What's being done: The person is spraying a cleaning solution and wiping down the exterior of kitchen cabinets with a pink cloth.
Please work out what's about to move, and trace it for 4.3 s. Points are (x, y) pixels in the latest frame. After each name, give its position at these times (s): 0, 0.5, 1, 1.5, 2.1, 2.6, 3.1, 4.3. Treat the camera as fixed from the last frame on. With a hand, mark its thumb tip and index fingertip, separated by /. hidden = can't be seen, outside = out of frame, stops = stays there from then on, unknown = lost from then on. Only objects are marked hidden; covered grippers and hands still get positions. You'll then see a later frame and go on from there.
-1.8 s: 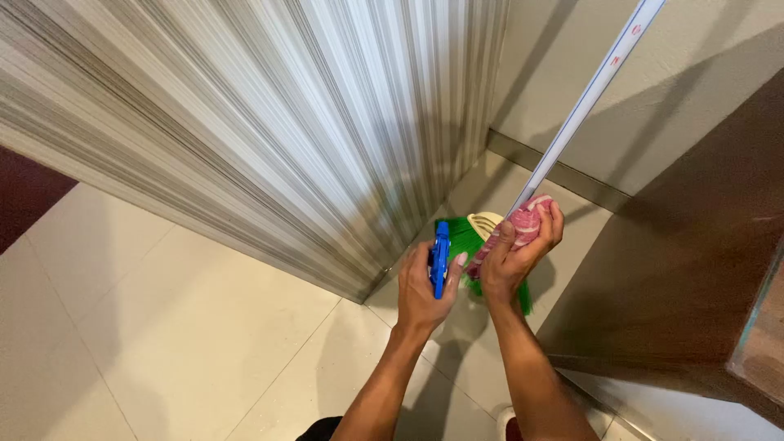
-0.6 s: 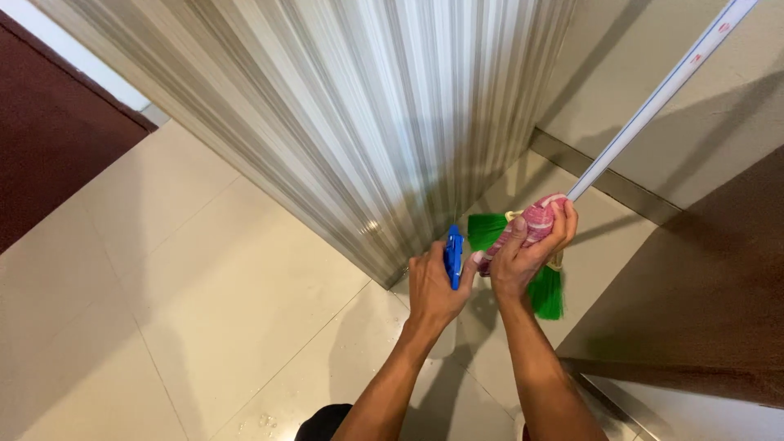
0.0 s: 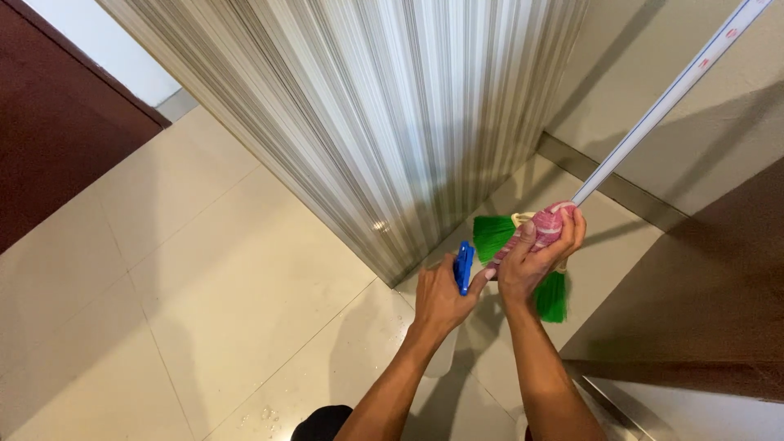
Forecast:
spray bottle with blue trigger: (463, 278) (463, 282) (402, 292) (348, 304) (366, 300) (293, 292) (289, 293) (359, 263)
pink cloth with white stripes: (539, 232) (536, 231) (457, 225) (386, 231) (406, 228) (337, 205) (364, 230) (435, 146)
left hand: (495, 274)/(459, 274) (496, 281)/(459, 277) (426, 284)/(396, 285) (371, 300)/(340, 292) (377, 301)/(356, 289) (322, 278)/(291, 256) (316, 279)/(290, 260) (386, 253)/(356, 224)
right hand: (532, 222)/(565, 210) (527, 224)/(560, 214) (450, 218)/(478, 202) (377, 226)/(400, 208) (397, 222)/(421, 206) (327, 205)/(354, 183) (360, 225)/(391, 216) (442, 109)/(474, 83)

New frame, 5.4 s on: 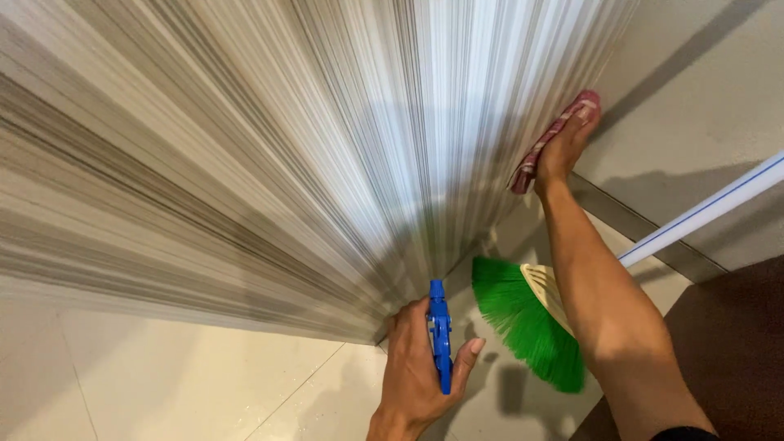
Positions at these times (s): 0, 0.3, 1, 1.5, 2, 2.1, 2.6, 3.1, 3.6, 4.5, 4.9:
spray bottle with blue trigger: (442, 349) (442, 346) (377, 342) (351, 352) (325, 353) (327, 353) (334, 359) (339, 359) (341, 362) (367, 369) (369, 376)
pink cloth with white stripes: (552, 136) (553, 129) (473, 191) (405, 244) (387, 268) (388, 265) (405, 282) (429, 247) (393, 275) (419, 230) (442, 224)
left hand: (478, 341)/(434, 298) (481, 339)/(436, 291) (417, 336)/(370, 289) (385, 347)/(339, 309) (355, 344)/(323, 314) (358, 345)/(325, 314) (366, 355)/(332, 317) (372, 359)/(341, 321) (374, 359)/(342, 317) (402, 375)/(366, 327) (403, 376)/(368, 334)
right hand: (583, 111)/(597, 103) (570, 118)/(591, 97) (483, 190)/(514, 164) (393, 253)/(429, 228) (372, 277)/(403, 256) (375, 270)/(410, 251) (418, 266)/(436, 260) (444, 234)/(461, 230) (401, 270)/(415, 264) (431, 233)/(456, 213) (431, 238)/(459, 208)

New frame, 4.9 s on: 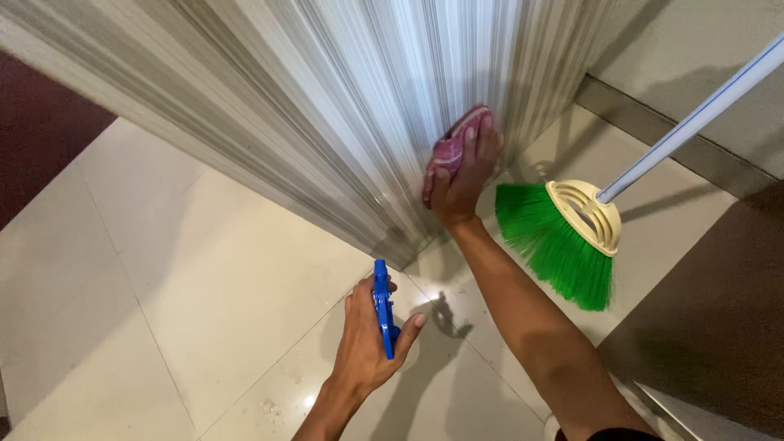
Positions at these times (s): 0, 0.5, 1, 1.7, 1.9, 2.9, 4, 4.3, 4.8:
spray bottle with blue trigger: (386, 321) (391, 326) (401, 330) (409, 329) (411, 331) (370, 322) (314, 319) (288, 327) (217, 375)
pink cloth with white stripes: (453, 149) (478, 190) (527, 107) (571, 77) (587, 54) (446, 120) (380, 218) (341, 150) (276, 120)
left hand: (423, 318)/(382, 278) (429, 326)/(389, 284) (442, 336)/(400, 281) (448, 336)/(412, 288) (449, 341)/(414, 291) (409, 325)/(363, 273) (348, 316)/(299, 277) (324, 321)/(277, 277) (253, 361)/(201, 309)
right hand: (442, 167)/(472, 127) (497, 171)/(514, 163) (541, 99)/(565, 82) (612, 42)/(612, 53) (621, 28)/(628, 15) (444, 115)/(487, 97) (382, 203)/(404, 198) (326, 162)/(370, 128) (265, 157)/(249, 106)

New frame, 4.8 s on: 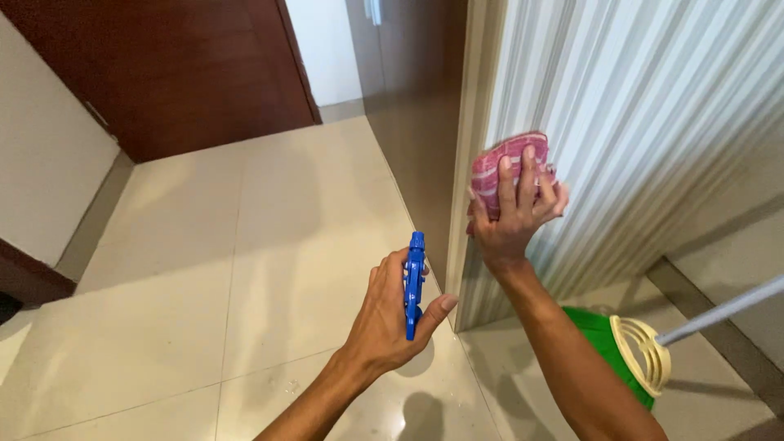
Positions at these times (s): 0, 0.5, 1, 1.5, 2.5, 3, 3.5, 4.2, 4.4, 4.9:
spray bottle with blue trigger: (413, 300) (369, 227) (335, 109) (320, 50) (263, 104) (273, 150) (260, 139) (235, 91) (251, 92) (261, 114)
pink cloth with white stripes: (506, 175) (570, 50) outside outside outside outside outside (373, 54) (376, 12) (367, 70)
left hand: (454, 300)/(419, 255) (386, 187)/(373, 164) (344, 70)/(344, 59) (332, 22)/(368, 25) (267, 89)/(321, 90) (285, 143)/(320, 135) (276, 138)/(304, 118) (250, 89)/(278, 70) (261, 92)/(293, 78) (269, 119)/(296, 105)
right hand: (473, 191)/(505, 161) (532, 41)/outside outside outside (421, 1)/outside outside outside (366, 49)/(373, 5) (374, 13)/outside (371, 61)/(377, 41)

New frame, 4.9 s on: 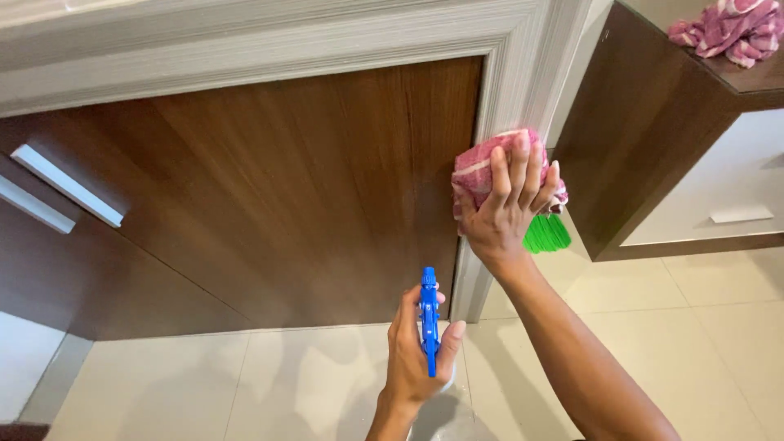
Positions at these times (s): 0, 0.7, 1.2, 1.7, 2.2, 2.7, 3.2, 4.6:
spray bottle with blue trigger: (431, 338) (435, 341) (434, 343) (433, 345) (435, 347) (435, 347) (431, 342) (445, 350)
pink cloth with white stripes: (502, 178) (505, 201) (556, 93) (536, 176) (530, 147) (558, 117) (503, 188) (473, 229)
left hand: (460, 323)/(432, 290) (463, 325)/(436, 295) (454, 323)/(431, 297) (456, 325)/(427, 294) (459, 328)/(433, 297) (459, 329)/(431, 297) (456, 325)/(429, 297) (470, 344)/(441, 308)
right hand: (457, 180)/(500, 149) (465, 200)/(509, 175) (499, 105)/(562, 47) (525, 193)/(563, 141) (548, 144)/(587, 114) (519, 119)/(604, 100) (471, 193)/(506, 173) (451, 236)/(496, 222)

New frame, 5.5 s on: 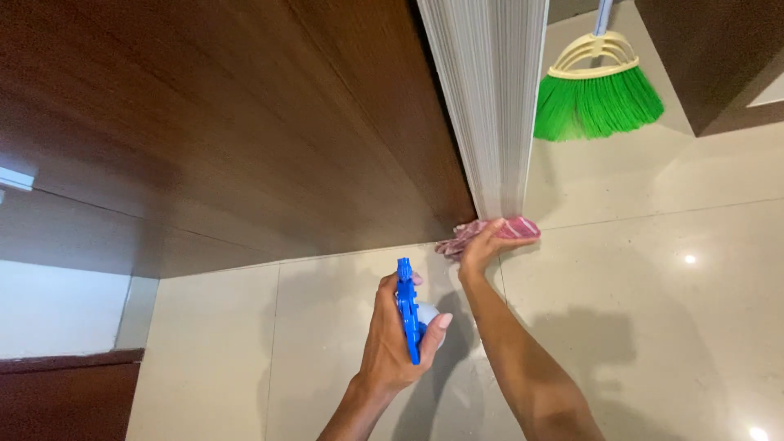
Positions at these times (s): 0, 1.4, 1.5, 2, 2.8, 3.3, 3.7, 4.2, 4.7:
spray bottle with blue trigger: (414, 321) hidden outside outside outside outside outside hidden hidden

